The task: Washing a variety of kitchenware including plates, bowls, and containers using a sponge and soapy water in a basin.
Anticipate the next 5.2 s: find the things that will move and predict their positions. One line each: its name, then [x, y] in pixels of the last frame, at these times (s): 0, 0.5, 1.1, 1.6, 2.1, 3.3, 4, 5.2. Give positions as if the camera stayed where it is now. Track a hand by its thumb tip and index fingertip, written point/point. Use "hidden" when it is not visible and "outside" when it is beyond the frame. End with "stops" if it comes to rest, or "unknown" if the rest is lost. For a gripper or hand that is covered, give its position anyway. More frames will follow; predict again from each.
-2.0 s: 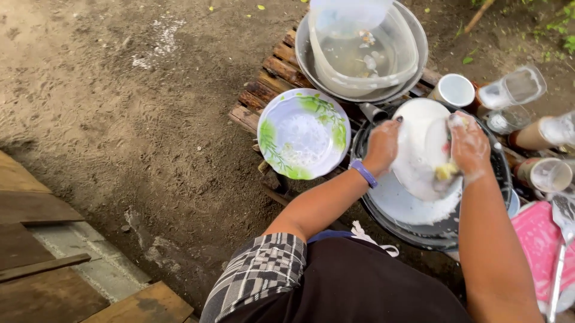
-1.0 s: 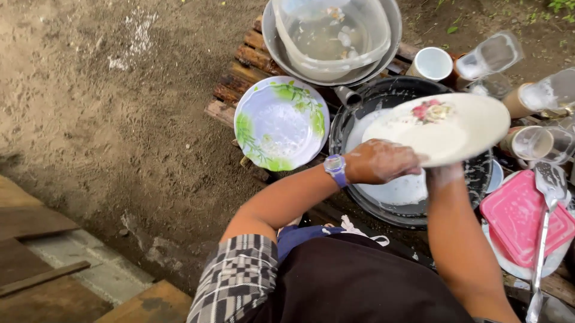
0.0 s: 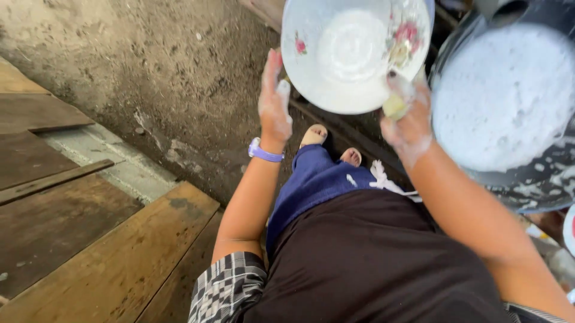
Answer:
white bowl with pink rose pattern: [356, 43] [359, 28] stops
scalloped white plate with teal leaf pattern: outside outside outside outside outside [506, 88] [503, 74] outside
yellow and green sponge: [395, 105] [424, 56] outside outside outside [519, 106] [558, 62] [572, 43]
left hand: [283, 83]/[272, 54] [308, 52]/[279, 29] outside outside outside [469, 59]/[456, 62] [474, 60]/[462, 65] [531, 134]/[549, 63]
right hand: [383, 101]/[398, 51] [425, 66]/[442, 31] outside outside outside [501, 129]/[503, 109] [551, 67]/outside [541, 48]/outside

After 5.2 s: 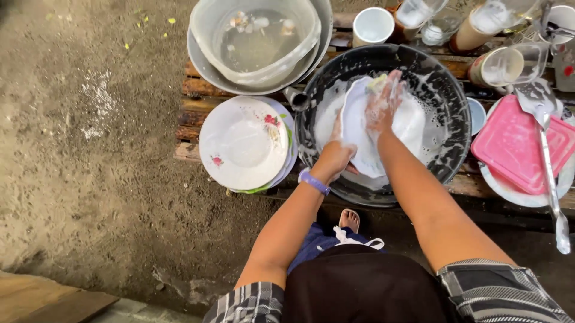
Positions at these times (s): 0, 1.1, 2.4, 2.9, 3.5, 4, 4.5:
scalloped white plate with teal leaf pattern: [376, 126] [419, 144] [387, 133] [370, 133] [389, 131] [389, 125] [365, 116]
yellow and green sponge: [378, 85] [506, 102] [479, 122] [465, 118] [487, 107] [444, 109] [327, 109]
left hand: [358, 154]/[341, 113] [396, 167]/[393, 150] [366, 180]/[353, 152] [349, 181]/[336, 152] [366, 167]/[354, 137] [365, 158]/[351, 126] [348, 146]/[335, 106]
right hand: [368, 94]/[394, 73] [525, 93]/[521, 84] [489, 119]/[493, 111] [462, 137]/[464, 137] [486, 110]/[487, 108] [449, 105]/[450, 90] [338, 125]/[337, 92]

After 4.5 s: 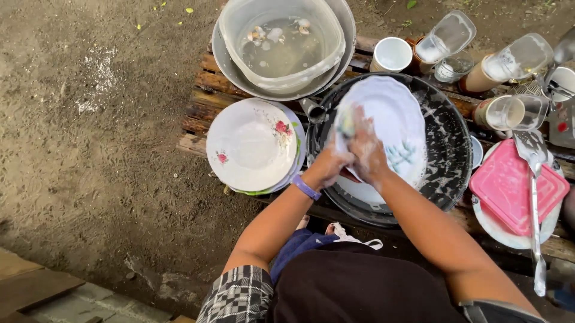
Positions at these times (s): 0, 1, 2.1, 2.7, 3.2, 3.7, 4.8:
scalloped white plate with teal leaf pattern: [381, 136] [401, 142] [373, 128] [398, 109] [391, 97] [392, 90] [443, 79]
yellow and green sponge: [346, 124] [409, 96] [375, 165] [402, 109] [389, 109] [421, 101] [488, 24]
left hand: [361, 162]/[352, 122] [362, 163]/[363, 123] [358, 110]/[353, 105] [384, 101]/[384, 107] [357, 88]/[362, 94] [354, 82]/[358, 95] [417, 139]/[401, 137]
right hand: [355, 141]/[359, 109] [395, 102]/[405, 101] [370, 175]/[376, 155] [395, 119]/[410, 104] [384, 123]/[404, 103] [407, 106]/[419, 89] [476, 57]/[478, 59]

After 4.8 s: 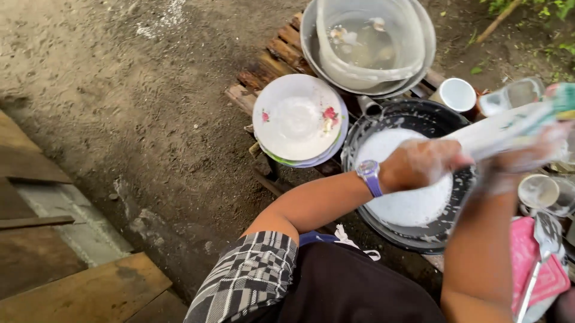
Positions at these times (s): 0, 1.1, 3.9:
scalloped white plate with teal leaf pattern: [499, 133] [286, 128] [290, 131]
yellow and green sponge: [562, 100] [378, 70] [289, 22]
large translucent plastic container: [369, 38] [362, 33] [258, 30]
left hand: [466, 165]/[449, 160] [270, 164]/[273, 162] [196, 182]/[185, 177]
right hand: [537, 126]/[539, 128] [381, 75]/[384, 66] outside

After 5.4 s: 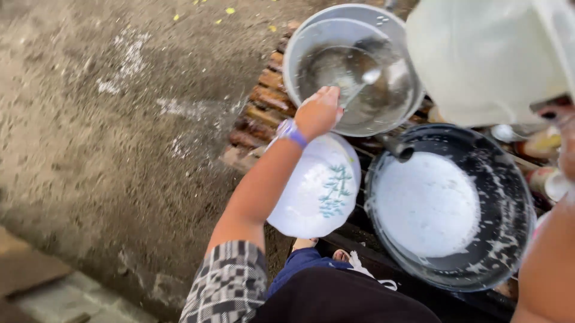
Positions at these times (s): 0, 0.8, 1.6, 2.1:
yellow and green sponge: hidden outside [425, 121] [461, 145]
large translucent plastic container: [490, 58] outside [368, 66] [368, 66]
small metal spoon: [361, 85] hidden [409, 169] [449, 186]
left hand: [341, 110]/[335, 100] [385, 99]/[398, 89] [394, 184]/[398, 178] [441, 191]/[448, 181]
right hand: [560, 119]/[542, 113] outside [425, 122]/[442, 107] [470, 144]/[460, 156]

